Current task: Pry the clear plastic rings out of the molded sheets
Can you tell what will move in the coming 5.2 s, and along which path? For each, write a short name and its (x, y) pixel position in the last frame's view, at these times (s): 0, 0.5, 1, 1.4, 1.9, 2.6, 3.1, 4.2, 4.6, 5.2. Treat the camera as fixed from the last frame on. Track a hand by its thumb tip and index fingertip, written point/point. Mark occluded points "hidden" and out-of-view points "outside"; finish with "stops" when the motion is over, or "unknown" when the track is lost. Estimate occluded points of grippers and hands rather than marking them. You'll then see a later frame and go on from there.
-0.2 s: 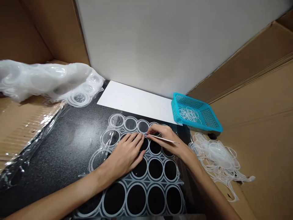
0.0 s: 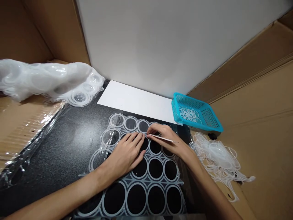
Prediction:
white pen-shaped prying tool: (162, 139) (158, 136) (256, 146) (244, 172) (148, 135) (149, 135) (145, 137) (152, 141) (133, 131) (130, 132)
clear plastic disc: (143, 126) (143, 125) (218, 124) (215, 149) hidden hidden hidden hidden hidden hidden
left hand: (145, 150)/(146, 135) (145, 150)/(145, 137) (145, 151)/(146, 136) (142, 149)/(143, 134) (131, 147)/(133, 132) (131, 147)/(132, 131) (131, 147)/(133, 132) (112, 136)/(117, 131) stops
right hand: (147, 135)/(148, 136) (148, 129)/(148, 133) (226, 127)/(228, 131) (220, 149)/(220, 151) (133, 131)/(134, 132) (133, 131)/(134, 133) (134, 132)/(131, 133) (137, 130)/(135, 131) (117, 128)/(117, 129) (118, 128)/(116, 128)

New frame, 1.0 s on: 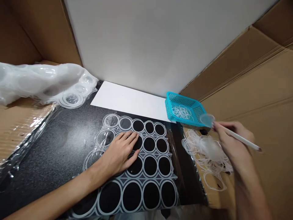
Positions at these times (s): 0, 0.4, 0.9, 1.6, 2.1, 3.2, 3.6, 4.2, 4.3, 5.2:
white pen-shaped prying tool: (239, 138) (229, 163) (142, 133) (142, 133) (140, 135) (145, 139) (127, 130) (125, 131) (124, 133) (246, 165)
clear plastic disc: (207, 120) (205, 143) hidden hidden hidden hidden hidden hidden hidden hidden
left hand: (139, 149)/(141, 135) (137, 147)/(137, 132) (126, 146)/(127, 131) (126, 146)/(127, 131) (126, 146)/(127, 131) (106, 136)/(111, 131) (107, 137)/(111, 131) (108, 137)/(111, 131) (109, 139)/(111, 133) (111, 118)/(106, 115)
right hand: (214, 122)/(215, 126) (209, 143)/(209, 145) (127, 130)/(128, 131) (127, 130)/(128, 132) (128, 131)/(125, 132) (130, 129)/(129, 130) (111, 128)/(112, 129) (112, 128)/(110, 128) (113, 129)/(109, 128) (234, 149)/(227, 145)

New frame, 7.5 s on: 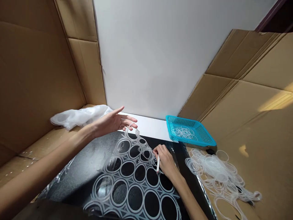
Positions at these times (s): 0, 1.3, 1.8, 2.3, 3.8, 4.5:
white pen-shaped prying tool: (158, 163) (187, 192) (181, 199) (176, 197) (198, 216) (196, 189)
translucent molded ring sheet: (135, 174) (145, 157) (145, 148) (144, 144) (146, 147) (146, 147)
bunch of thin clear plastic rings: hidden (175, 181) (173, 179) (168, 176) (169, 175) (173, 173)
left hand: (126, 106)/(137, 122) (128, 124)/(125, 121) (132, 118)/(130, 115) (131, 113)/(129, 112) (171, 203)/(170, 190) (172, 204)/(171, 195)
right hand: (155, 150)/(154, 154) (179, 174)/(181, 175) (178, 179)/(179, 178) (174, 178)/(173, 176) (178, 193)/(175, 192) (183, 168)/(180, 163)

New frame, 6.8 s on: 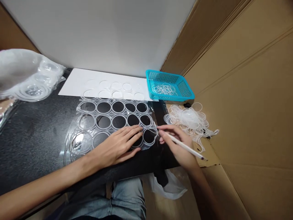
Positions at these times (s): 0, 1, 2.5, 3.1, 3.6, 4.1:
white pen-shaped prying tool: (183, 145) (161, 160) (154, 159) (146, 163) (141, 184) (135, 173)
bunch of thin clear plastic rings: (151, 128) (141, 138) (135, 140) (124, 143) (125, 143) (126, 139)
left hand: (139, 149)/(144, 136) (133, 161)/(137, 153) (113, 167)/(123, 156) (112, 166)/(119, 156) (113, 166)/(120, 156) (115, 166)/(121, 156)
right hand: (161, 132)/(160, 129) (142, 151)/(136, 152) (133, 147)/(131, 144) (125, 155)/(123, 157) (126, 157)/(122, 160) (126, 151)/(121, 152)

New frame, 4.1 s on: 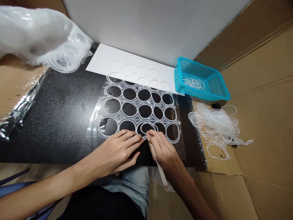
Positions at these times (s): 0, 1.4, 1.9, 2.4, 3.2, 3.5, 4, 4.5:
white pen-shaped prying tool: (158, 164) (156, 151) (158, 148) (157, 146) (148, 153) (153, 136) (193, 97) (187, 145)
bunch of thin clear plastic rings: (149, 128) (136, 129) (135, 129) (134, 129) (134, 122) (141, 111) (183, 79) hidden
left hand: (140, 152)/(144, 143) (119, 151)/(129, 137) (119, 152)/(129, 136) (120, 152)/(128, 137) (120, 152)/(129, 137) (119, 150)/(129, 138) (118, 152)/(129, 138) (112, 149)/(126, 140)
right hand: (150, 140)/(143, 139) (133, 140)/(132, 142) (133, 139)/(132, 141) (132, 137)/(131, 138) (138, 131)/(132, 131) (145, 114)/(141, 113) (191, 80)/(189, 80) (162, 120)/(163, 122)

